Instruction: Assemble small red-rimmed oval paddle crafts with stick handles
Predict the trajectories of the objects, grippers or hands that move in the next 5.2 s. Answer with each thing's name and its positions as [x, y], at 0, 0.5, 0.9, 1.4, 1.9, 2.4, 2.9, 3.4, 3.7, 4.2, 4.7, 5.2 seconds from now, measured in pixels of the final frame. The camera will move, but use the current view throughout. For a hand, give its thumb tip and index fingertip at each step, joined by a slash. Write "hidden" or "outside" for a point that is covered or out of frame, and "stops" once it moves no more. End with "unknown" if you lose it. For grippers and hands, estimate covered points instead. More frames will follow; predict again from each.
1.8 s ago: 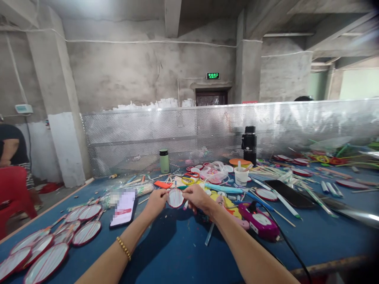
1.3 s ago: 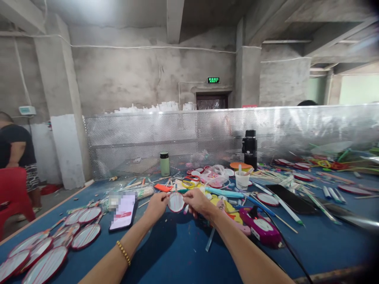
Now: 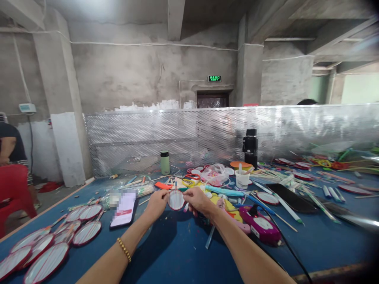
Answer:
right hand: [184, 199]/[182, 203] [185, 196]/[183, 200] [194, 178]/[190, 178] [200, 173]/[197, 173] [198, 175]/[194, 175] [197, 176]/[193, 176] [200, 174]/[196, 174] [201, 173]/[197, 173] [201, 173]/[197, 173] [199, 174]/[195, 175] [198, 175]/[194, 175] [195, 176]/[192, 176]

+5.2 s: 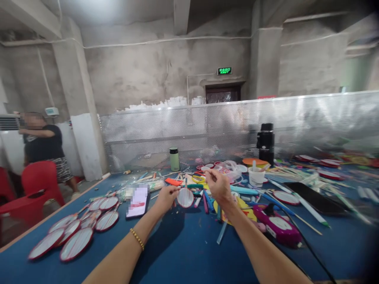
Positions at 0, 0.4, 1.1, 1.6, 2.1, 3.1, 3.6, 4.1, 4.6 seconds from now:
red-rimmed oval paddle with stick: [185, 197] [182, 202] [137, 236] [114, 228] [109, 230] [105, 237] stops
left hand: [180, 192]/[182, 193] [177, 197]/[179, 198] [132, 226]/[136, 227] [104, 222]/[110, 224] [98, 224]/[103, 226] [165, 221]/[165, 227] [185, 190]/[182, 199] [177, 189]/[175, 197] [183, 177]/[183, 181]
right hand: [206, 172]/[202, 173] [204, 174]/[201, 175] [200, 175]/[198, 175] [199, 177]/[196, 177] [197, 178]/[195, 179] [205, 173]/[202, 174] [218, 163]/[214, 167] [215, 166]/[213, 170] [218, 164]/[215, 168]

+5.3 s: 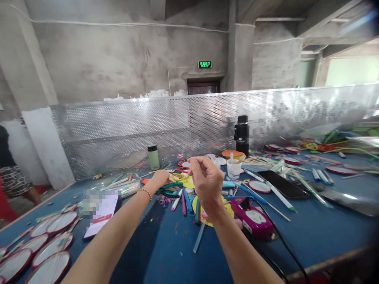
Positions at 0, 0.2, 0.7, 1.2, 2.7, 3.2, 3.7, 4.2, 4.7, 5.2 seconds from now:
small red-rimmed oval paddle: hidden hidden hidden hidden [184, 158] [165, 154] [149, 188] [146, 192] [147, 190] [155, 196]
left hand: [172, 180]/[167, 181] [172, 180]/[166, 181] [169, 178]/[169, 178] [186, 172]/[187, 175] [187, 160]/[184, 159] [163, 156]/[165, 157] [144, 184]/[147, 185] [141, 191]/[142, 188] [143, 191]/[143, 188] [151, 196]/[152, 194]
right hand: [193, 159]/[188, 163] [191, 160]/[187, 163] [193, 159]/[190, 164] [252, 149]/[241, 151] unknown

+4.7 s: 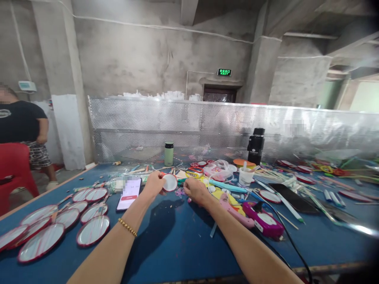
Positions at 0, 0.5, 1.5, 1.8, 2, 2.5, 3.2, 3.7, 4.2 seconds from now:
small red-rimmed oval paddle: [169, 182] [176, 188] [184, 194] [186, 193] [188, 196] [186, 196] [186, 203] [190, 212] [180, 195]
left hand: [166, 182]/[166, 179] [173, 187]/[174, 186] [186, 189]/[183, 188] [187, 187]/[185, 186] [190, 190]/[188, 191] [189, 189]/[187, 187] [193, 198]/[191, 196] [194, 203]/[191, 202] [178, 186]/[176, 190]

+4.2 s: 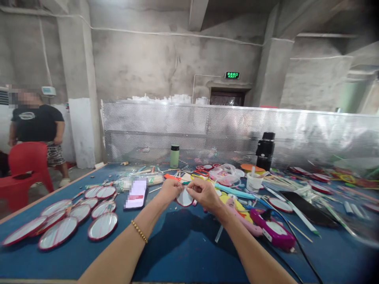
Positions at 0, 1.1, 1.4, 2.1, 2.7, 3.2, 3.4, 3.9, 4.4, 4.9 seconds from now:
small red-rimmed oval paddle: [185, 197] [175, 182] [176, 183] [177, 187] [177, 187] [179, 190] [180, 190] stops
left hand: [183, 188]/[181, 192] [170, 176]/[171, 179] [171, 177]/[172, 179] [173, 185]/[174, 183] [173, 184]/[175, 183] [174, 185]/[177, 184] [176, 185]/[180, 183] [177, 179]/[178, 183] stops
right hand: [188, 190]/[188, 192] [178, 194]/[174, 196] [178, 192]/[176, 197] [179, 192]/[178, 195] [179, 193]/[182, 194] [179, 195]/[177, 195] [179, 196]/[178, 196] stops

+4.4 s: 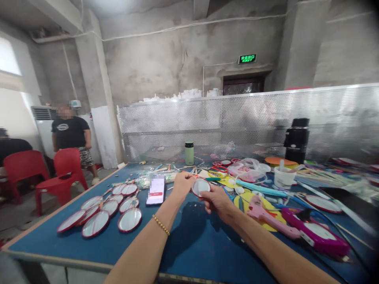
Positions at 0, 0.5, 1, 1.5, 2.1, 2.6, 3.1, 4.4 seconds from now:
small red-rimmed oval paddle: [201, 188] [200, 188] [202, 187] [202, 188] [206, 182] [199, 182] [192, 182] [192, 182]
left hand: [193, 179]/[195, 183] [194, 180]/[197, 182] [197, 180]/[197, 180] [197, 179]/[197, 182] [205, 184]/[201, 189] [194, 178]/[194, 183] [187, 182]/[189, 182] [188, 182]/[190, 182]
right hand: [199, 194]/[199, 193] [199, 195]/[199, 193] [202, 194]/[200, 191] [202, 195]/[200, 192] [203, 186]/[203, 188] [210, 176]/[208, 184] [209, 187]/[207, 190] [206, 183]/[204, 184]

